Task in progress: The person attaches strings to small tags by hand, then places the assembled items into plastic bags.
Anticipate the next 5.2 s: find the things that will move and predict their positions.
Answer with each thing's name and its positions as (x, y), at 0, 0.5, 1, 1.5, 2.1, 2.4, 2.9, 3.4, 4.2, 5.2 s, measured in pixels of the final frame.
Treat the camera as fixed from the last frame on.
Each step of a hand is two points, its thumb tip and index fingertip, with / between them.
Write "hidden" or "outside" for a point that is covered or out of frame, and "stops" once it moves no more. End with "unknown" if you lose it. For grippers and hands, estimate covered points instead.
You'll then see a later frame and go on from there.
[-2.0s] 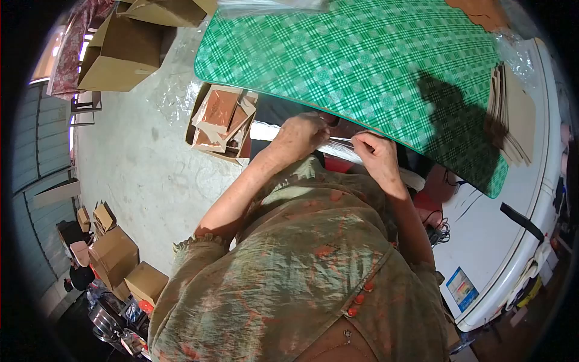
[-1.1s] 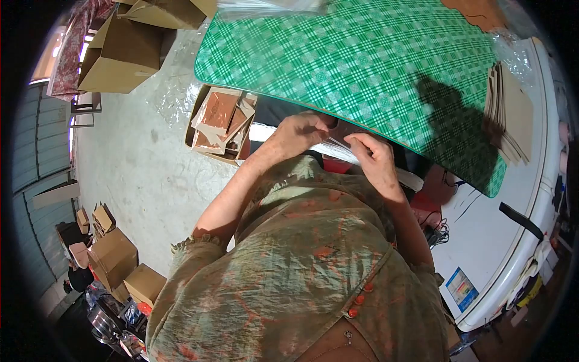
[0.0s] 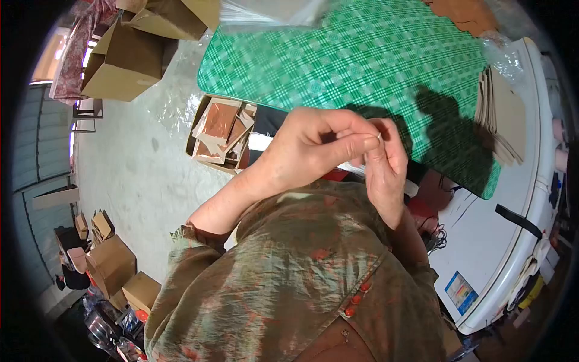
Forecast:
white string: (379, 137) (377, 131) (381, 143) (378, 156) (360, 143) (358, 142) (360, 150) (360, 143) (364, 148) (357, 143)
left hand: (368, 144)/(374, 142) (357, 113)/(364, 103) (371, 149)/(377, 137) (371, 162)/(377, 152) (355, 143)/(361, 135) (355, 143)/(360, 136) (354, 152)/(360, 144) (351, 147)/(365, 136) (359, 166)/(377, 149) (350, 141)/(359, 130)
right hand: (372, 133)/(364, 126) (408, 145)/(398, 143) (413, 155)/(413, 152) (380, 122)/(374, 120) (369, 174)/(360, 178) (332, 200)/(328, 198) (382, 129)/(375, 128) (350, 155)/(342, 158) (361, 149)/(363, 145) (370, 142)/(366, 165)

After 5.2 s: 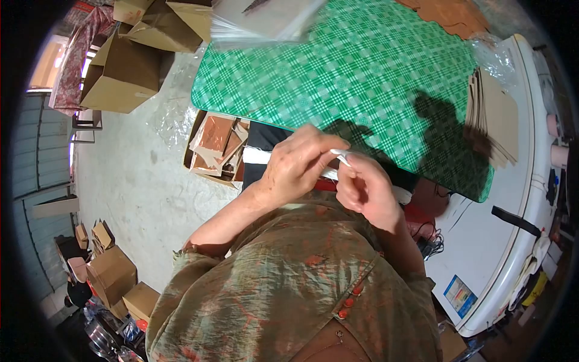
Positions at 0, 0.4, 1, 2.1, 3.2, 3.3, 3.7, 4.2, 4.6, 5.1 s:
white string: hidden hidden hidden (321, 166) (351, 147) (343, 135) (342, 139) (357, 183) (364, 171) (351, 149)
left hand: (334, 155)/(342, 143) (322, 171)/(336, 161) outside (312, 165)/(316, 157) (356, 158)/(365, 137) (345, 136)/(349, 115) (350, 160)/(355, 131) (353, 199)/(362, 181) (360, 183)/(371, 166) (345, 157)/(353, 141)
right hand: (355, 154)/(352, 176) (354, 157)/(360, 182) (341, 169)/(337, 176) (330, 168)/(331, 167) (326, 192)/(325, 186) (346, 201)/(345, 199) (328, 205)/(324, 204) (383, 158)/(381, 153) (356, 148)/(358, 148) (348, 194)/(345, 192)

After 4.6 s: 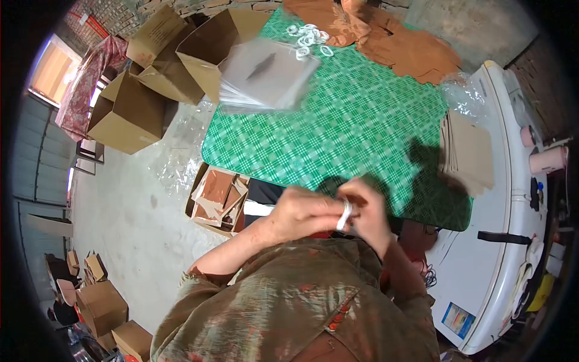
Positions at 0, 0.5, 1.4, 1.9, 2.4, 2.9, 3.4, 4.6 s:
white string: (345, 215) (334, 200) (333, 195) (337, 200) (331, 203) (329, 220) (294, 24) hidden
left hand: (341, 224)/(349, 211) (330, 207)/(336, 193) (324, 211)/(334, 184) (334, 208)/(346, 204) (323, 196)/(322, 193) (332, 213)/(324, 207) (298, 30)/(297, 17) (295, 133)/(299, 126)
right hand: (338, 199)/(340, 198) (332, 233)/(330, 232) (334, 210)/(331, 217) (340, 205)/(338, 199) (343, 202)/(336, 208) (335, 211)/(333, 224) (342, 217)/(341, 227) (341, 224)/(343, 220)

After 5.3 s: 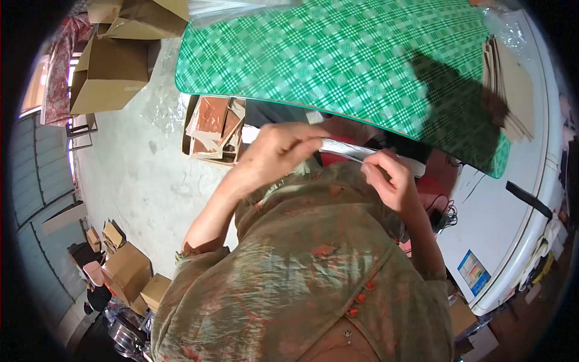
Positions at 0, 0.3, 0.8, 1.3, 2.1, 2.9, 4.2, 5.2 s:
white string: (344, 155) (388, 162) (393, 145) (387, 157) (374, 134) (369, 124) (370, 122) (363, 123)
left hand: (317, 145)/(322, 135) (379, 189)/(377, 179) (365, 131)/(378, 118) (382, 165)/(386, 150) (378, 140)/(384, 128) (367, 129)/(371, 119) (357, 139)/(372, 111) (354, 120)/(357, 112)
right hand: (365, 171)/(368, 168) (390, 152)/(389, 145) (426, 158)/(418, 160) (402, 126)/(403, 127) (342, 162)/(341, 159) (346, 194)/(342, 194) (364, 149)/(357, 159) (372, 136)/(366, 134)

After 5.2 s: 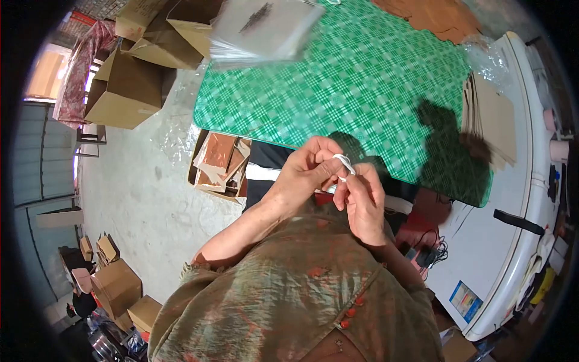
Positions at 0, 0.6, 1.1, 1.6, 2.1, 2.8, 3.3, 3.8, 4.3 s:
left hand: (337, 161)/(341, 155) (340, 168)/(341, 168) (341, 190)/(342, 189) (307, 4)/outside (284, 109)/(291, 106) (296, 168)/(299, 163) (305, 170)/(305, 168) (307, 168)/(304, 167) (358, 192)/(364, 183)
right hand: (353, 174)/(348, 173) (354, 168)/(349, 163) (348, 166)/(343, 175) (330, 191)/(326, 193) (357, 184)/(357, 183) (350, 173)/(351, 173) (348, 176)/(350, 175) (339, 180)/(339, 177) (356, 176)/(350, 170)

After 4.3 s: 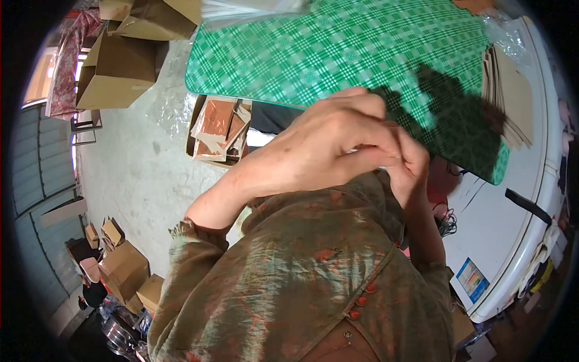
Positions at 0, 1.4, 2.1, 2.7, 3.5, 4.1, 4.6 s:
white string: hidden (403, 109) (394, 123) (395, 141) (254, 61) (285, 79) (305, 88)
long bundle of white strings: (261, 138) (261, 138) (261, 138) (261, 138) (261, 138) (369, 137) (372, 137)
left hand: (385, 160)/(392, 150) (400, 115)/(415, 102) (395, 136)/(408, 119) (379, 135)/(390, 125) (253, 50)/(279, 33) (293, 75)/(307, 59) (315, 86)/(322, 73)
right hand: (379, 141)/(372, 133) (360, 170)/(358, 164) (353, 177)/(351, 173) (402, 149)/(399, 150) (395, 192)/(395, 188) (401, 163)/(404, 160) (370, 165)/(366, 154)

